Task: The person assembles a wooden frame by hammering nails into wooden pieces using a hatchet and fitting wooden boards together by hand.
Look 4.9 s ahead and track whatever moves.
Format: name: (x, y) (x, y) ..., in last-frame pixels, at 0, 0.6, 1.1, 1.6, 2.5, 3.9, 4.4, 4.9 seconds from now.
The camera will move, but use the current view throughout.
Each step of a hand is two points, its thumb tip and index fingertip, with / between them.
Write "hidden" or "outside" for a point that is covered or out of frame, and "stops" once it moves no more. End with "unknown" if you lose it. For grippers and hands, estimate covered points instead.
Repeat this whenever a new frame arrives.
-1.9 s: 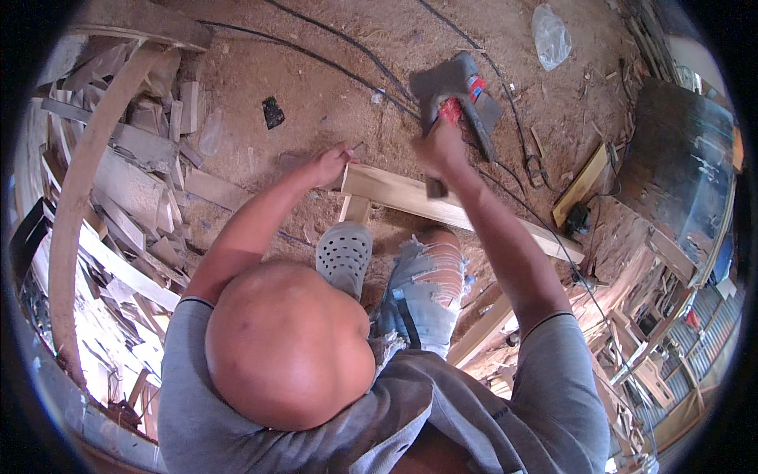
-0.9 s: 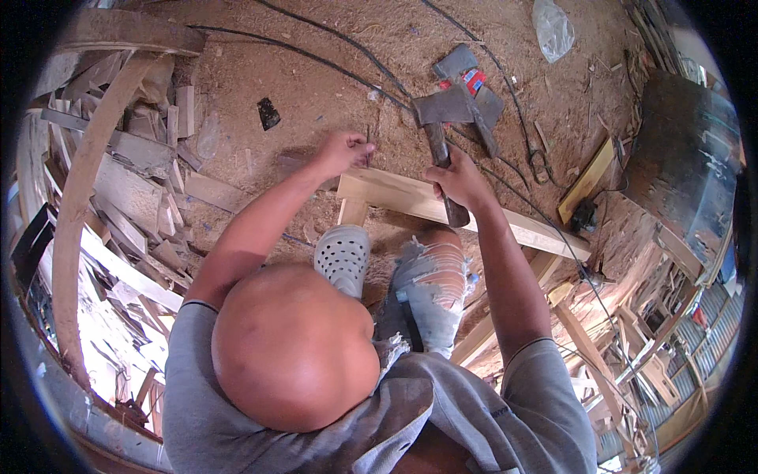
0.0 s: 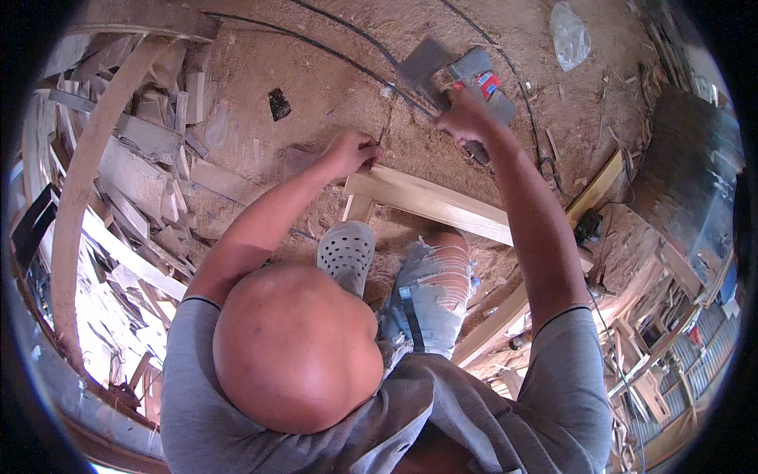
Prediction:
dark-handled hatchet: (438, 92) (497, 30) (506, 17) (485, 20) (580, 15) (422, 123) (634, 22) (619, 26)
thin metal nail: (380, 139) (368, 161) stops
left hand: (380, 154)/(377, 158) (380, 174)/(374, 160) (332, 245)/(333, 233) (372, 244)/(347, 227) (370, 241)/(349, 230) (369, 247)/(348, 234) stops
right hand: (444, 129)/(448, 120) (459, 57)/(473, 65) (480, 35)/(488, 45) (481, 53)/(479, 48) (506, 21)/(516, 31) (456, 142)/(463, 133) (556, 16)/(562, 30) (605, 75)/(610, 65)

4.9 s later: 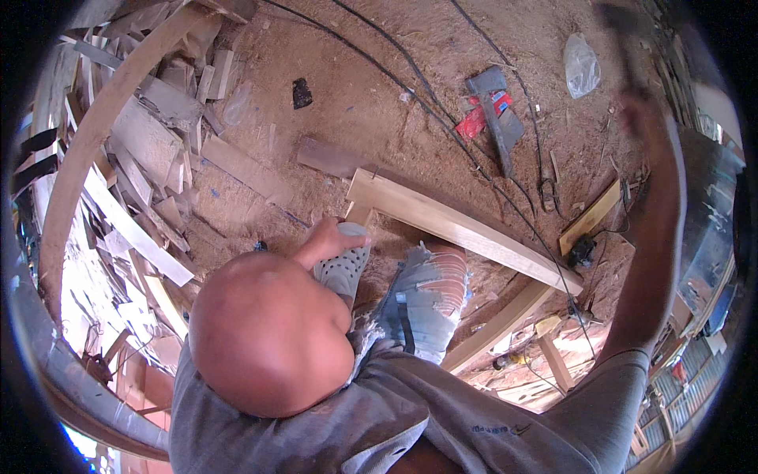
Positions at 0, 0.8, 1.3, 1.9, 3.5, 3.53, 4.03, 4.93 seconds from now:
dark-handled hatchet: (628, 57) (691, 79) (407, 143) (433, 138) (424, 139) (424, 138) (685, 45) (600, 41)
pale wooden frame: (456, 226) (456, 226) (456, 226) (473, 234) (451, 213) stops
left hand: (366, 242)/(346, 229) (361, 241)/(340, 231) (358, 240)/(341, 225) (295, 369)/(275, 335) (368, 189)/(370, 157) (368, 190)/(368, 155) (379, 224)/(350, 187) (372, 220)/(350, 191)
right hand: (610, 101)/(616, 92) (650, 57)/(644, 67) (443, 195)/(443, 177) (428, 220)/(435, 194) (433, 182)/(437, 167) (431, 181)/(435, 168) (662, 43)/(652, 42) (544, 44)/(547, 54)

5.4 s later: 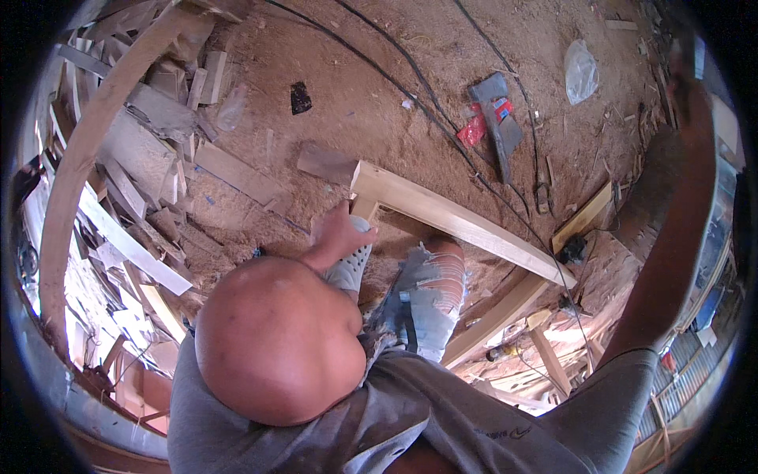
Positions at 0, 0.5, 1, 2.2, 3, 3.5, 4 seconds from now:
dark-handled hatchet: (687, 59) (428, 156) (393, 177) (421, 157) stops
left hand: (372, 233)/(346, 203) (370, 237)/(348, 205) (369, 232)/(349, 204) (296, 209)/(291, 210) (345, 226)/(337, 203) (372, 208)/(363, 173) (369, 208)/(362, 174)
right hand: (641, 81)/(637, 78) (473, 195)/(477, 187) (441, 182)/(444, 174) (380, 208)/(406, 183) (400, 209)/(407, 180) (408, 221)/(409, 192) (409, 224)/(410, 195)

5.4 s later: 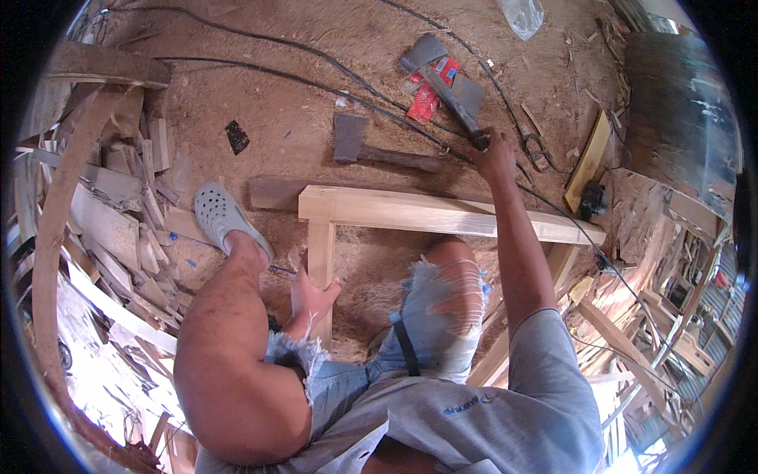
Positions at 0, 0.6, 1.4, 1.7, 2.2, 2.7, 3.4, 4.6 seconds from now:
thin metal nail: hidden hidden hidden hidden hidden (491, 147) (438, 140) (246, 175)
left hand: (336, 280)/(314, 252) (334, 286)/(312, 258) (314, 314)/(305, 299) (303, 316)/(293, 297) (305, 309)/(301, 293) (295, 306)/(290, 292) (140, 371)/(132, 358) (249, 201)/(247, 188)
right hand: (478, 145)/(488, 133) (466, 153)/(465, 148) (559, 193)/(571, 192) (569, 182)/(574, 183) (560, 175)/(567, 180) (496, 147)/(499, 143) (443, 147)/(447, 140) (393, 183)/(410, 185)

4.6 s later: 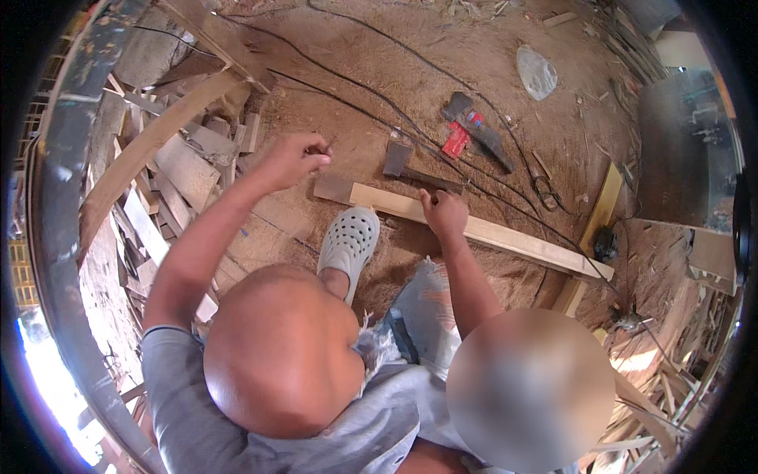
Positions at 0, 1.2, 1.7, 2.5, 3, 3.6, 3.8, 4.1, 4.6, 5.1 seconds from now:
dark-handled hatchet: (416, 174) (406, 169) (398, 153) (433, 89) (449, 73) (440, 74) (397, 153) (445, 51) (450, 60) (406, 147)
pale wooden frame: (480, 231) (480, 231) (480, 231) (480, 231) (480, 231) (480, 231) (480, 231) (480, 231) (466, 237) (466, 238)
thin metal nail: (328, 146) (368, 134) (369, 131) (363, 136) (361, 137) (363, 138) (365, 143) (350, 147) stops
left hand: (326, 161)/(326, 155) (382, 185)/(381, 188) (385, 184)/(379, 189) (386, 184)/(383, 194) (387, 185)/(382, 196) (385, 190)/(381, 198) (385, 192)/(381, 200) (372, 190)/(370, 189) (383, 227)/(357, 200) (384, 229)/(358, 206)
right hand: (423, 194)/(436, 200) (427, 193)/(434, 193) (420, 172)/(424, 168) (431, 124)/(439, 129) (437, 108)/(447, 112) (434, 112)/(443, 116) (424, 176)/(430, 174) (438, 83)/(450, 91) (460, 92)/(471, 92) (440, 168)/(444, 160)

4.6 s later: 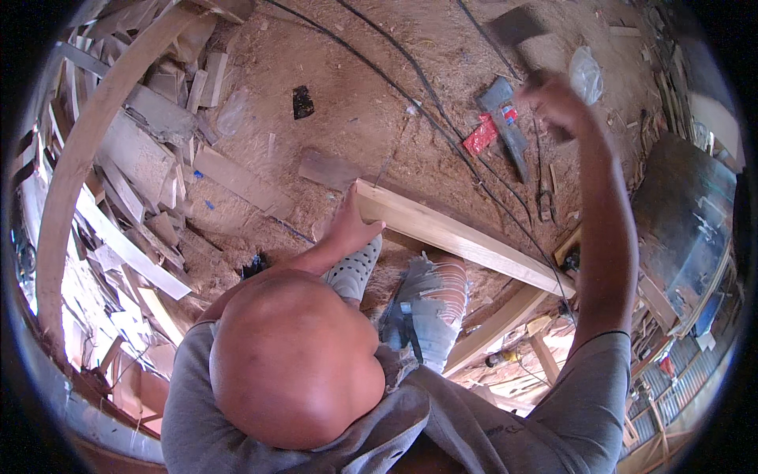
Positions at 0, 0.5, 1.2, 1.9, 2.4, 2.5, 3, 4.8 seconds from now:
dark-handled hatchet: (525, 57) (435, 153) (444, 143) (437, 184) (537, 87) (405, 190) (681, 72) (444, 157)
pale wooden frame: (462, 238) (461, 238) (460, 242) (459, 246) (457, 244) (418, 235) (457, 248) (475, 224)
left hand: (382, 225)/(352, 182) (381, 225)/(351, 186) (379, 226)/(356, 188) (378, 231)/(359, 195) (374, 230)/(359, 200) (376, 227)/(362, 196) (370, 227)/(358, 201) unknown
right hand: (518, 98)/(527, 98) (467, 188)/(470, 169) (473, 181)/(476, 163) (476, 217)/(482, 204) (487, 144)/(495, 136) (435, 225)/(437, 209) (610, 60)/(608, 72) (465, 231)/(480, 212)

